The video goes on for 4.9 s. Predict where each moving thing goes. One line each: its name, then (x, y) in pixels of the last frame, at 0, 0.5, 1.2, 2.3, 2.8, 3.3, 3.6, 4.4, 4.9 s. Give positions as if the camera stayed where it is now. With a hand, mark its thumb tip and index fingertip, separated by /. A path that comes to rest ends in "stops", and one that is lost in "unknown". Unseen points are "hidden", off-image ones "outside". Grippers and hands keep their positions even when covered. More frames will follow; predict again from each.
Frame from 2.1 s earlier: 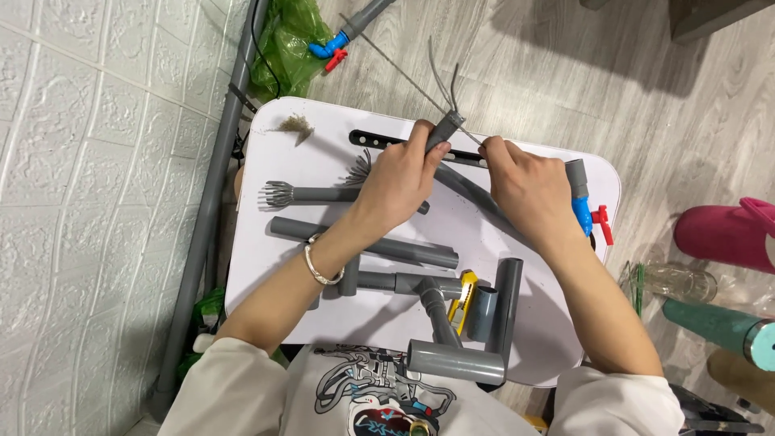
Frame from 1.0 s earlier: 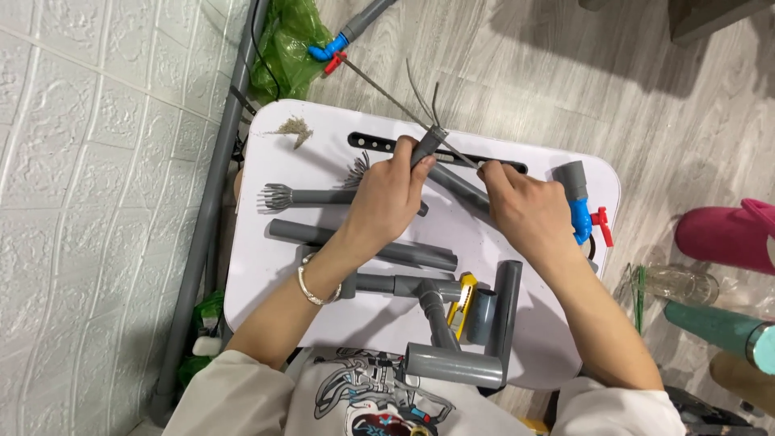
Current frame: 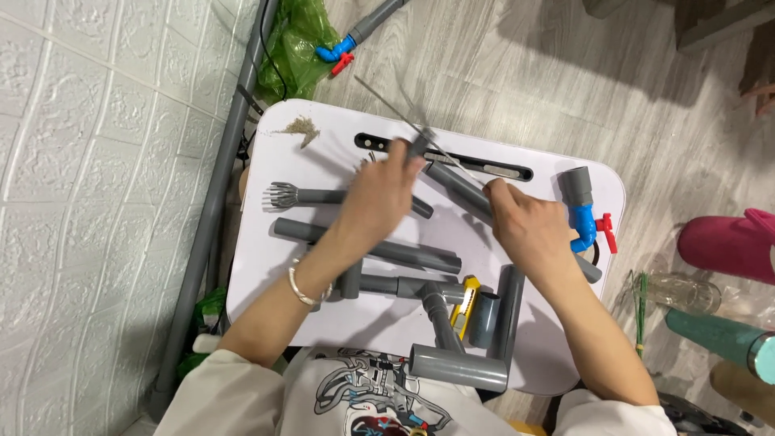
short gray pipe with three thin prongs: (419, 143) (429, 141) (406, 122) (450, 138) (473, 121) (481, 122) (483, 118) (481, 113) (486, 105)
hacksaw blade: (423, 133) (428, 121) (425, 123) (434, 95) (484, 81) stops
left hand: (420, 160)/(411, 156) (430, 157)/(418, 154) (411, 138)/(396, 132) (448, 151)/(438, 154) (465, 131)/(458, 122) (474, 130)/(471, 110) (478, 125)/(474, 110) (476, 123)/(466, 109) (476, 114)/(468, 99)
right hand: (497, 190)/(497, 199) (492, 185)/(495, 195) (496, 180)/(500, 195) (490, 166)/(489, 174) (496, 160)/(488, 169) (500, 171)/(515, 123) (498, 171)/(510, 113) (505, 174)/(507, 118) (509, 164)/(507, 104)

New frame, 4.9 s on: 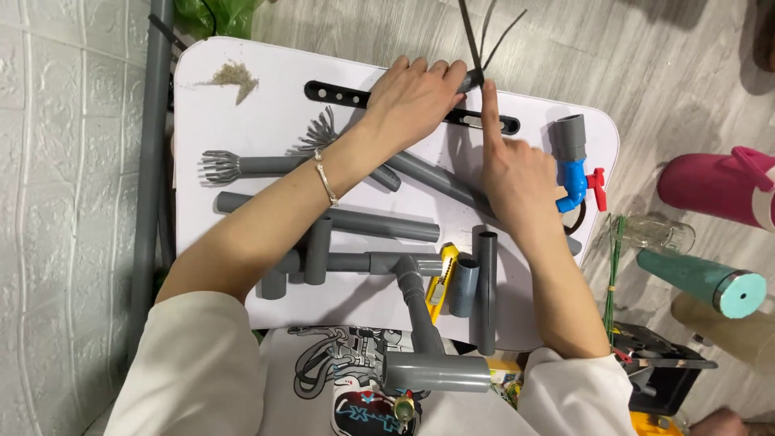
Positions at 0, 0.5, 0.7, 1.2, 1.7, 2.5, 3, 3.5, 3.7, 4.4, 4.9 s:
short gray pipe with three thin prongs: (469, 81) (475, 81) (476, 81) (475, 83) (475, 84) (475, 83) (477, 89) (478, 94) (476, 92) (471, 87) (461, 85)
hacksaw blade: (475, 55) (477, 50) (475, 53) (476, 57) (472, 53) (474, 58) (476, 61) (476, 70) (474, 60) (478, 65) (473, 85)
right hand: (494, 152)/(494, 84) (506, 140)/(497, 68) (506, 149)/(496, 73) (506, 152)/(497, 78) (499, 146)/(492, 73) (501, 145)/(492, 76) (501, 151)/(495, 79) (505, 139)/(495, 82) (501, 156)/(495, 86) (491, 162)/(495, 95) (488, 177)/(494, 120)

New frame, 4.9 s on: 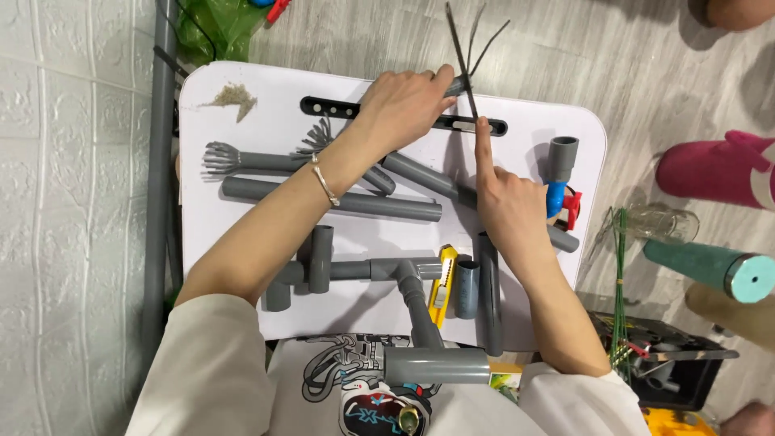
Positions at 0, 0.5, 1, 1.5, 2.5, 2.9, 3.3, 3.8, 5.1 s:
short gray pipe with three thin prongs: (455, 86) (449, 88) (449, 86) (448, 83) (450, 95) (452, 88) (436, 145) (433, 169) (384, 94)
hacksaw blade: (467, 85) (465, 85) (459, 59) (463, 67) (465, 89) (465, 68) (433, 113) (421, 129) (410, 102)
left hand: (450, 94)/(434, 84) (444, 98)/(429, 85) (440, 97)/(429, 84) (442, 94)/(427, 80) (445, 104)/(434, 90) (456, 104)/(445, 81) (444, 165)/(433, 131) (437, 190)/(426, 156) (394, 107)/(375, 94)
right hand: (488, 175)/(490, 118) (483, 172)/(486, 112) (480, 148)/(482, 83) (485, 149)/(486, 84) (491, 179)/(479, 114) (503, 168)/(520, 112) (499, 205)/(488, 206) (488, 217)/(483, 228) (468, 167)/(464, 202)

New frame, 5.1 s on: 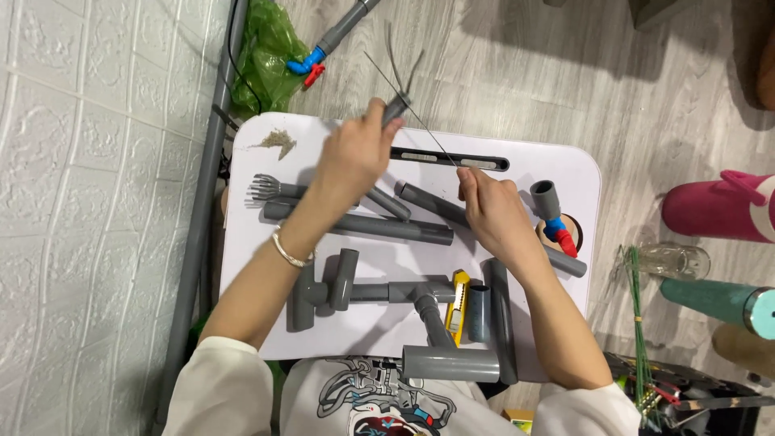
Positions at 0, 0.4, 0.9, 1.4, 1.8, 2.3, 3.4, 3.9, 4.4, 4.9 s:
short gray pipe with three thin prongs: (394, 109) (427, 120) (440, 106) (448, 112) (447, 106) (454, 109) (456, 114) (457, 115) (455, 117) (448, 106)
hacksaw blade: (414, 114) (428, 94) (449, 84) (453, 98) (449, 88) (450, 92) stops
left hand: (401, 118)/(386, 110) (425, 134)/(412, 124) (437, 116)/(423, 103) (443, 121)/(428, 105) (448, 111)/(429, 107) (449, 116)/(431, 109) (447, 122)/(438, 114) (447, 121)/(440, 115) (446, 123)/(437, 116) (445, 109)/(428, 116)
right hand: (464, 166)/(464, 202) (462, 150)/(460, 191) (469, 146)/(458, 172) (479, 180)/(477, 114) (478, 177)/(468, 109) (486, 177)/(468, 110) (482, 167)/(469, 114) (485, 167)/(471, 116) (474, 150)/(464, 109) (482, 175)/(472, 117)

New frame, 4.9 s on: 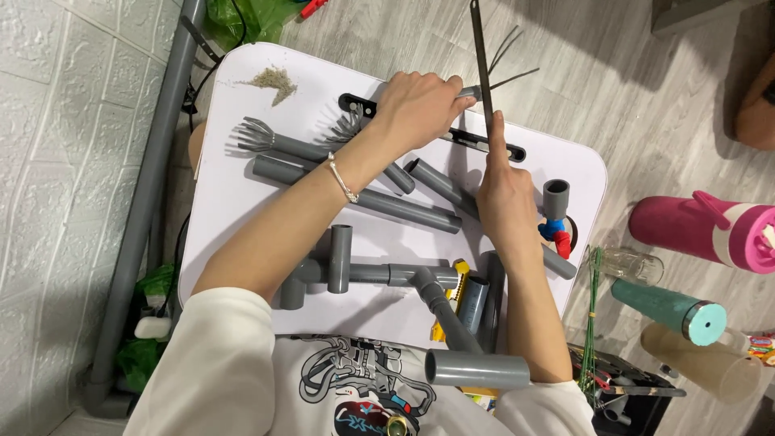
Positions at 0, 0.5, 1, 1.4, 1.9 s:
hacksaw blade: (484, 82) (486, 80) (479, 75) stops
right hand: (495, 177)/(501, 114) (498, 172)/(504, 108) (498, 168)/(498, 103) (499, 163)/(495, 92) (499, 169)/(495, 98)

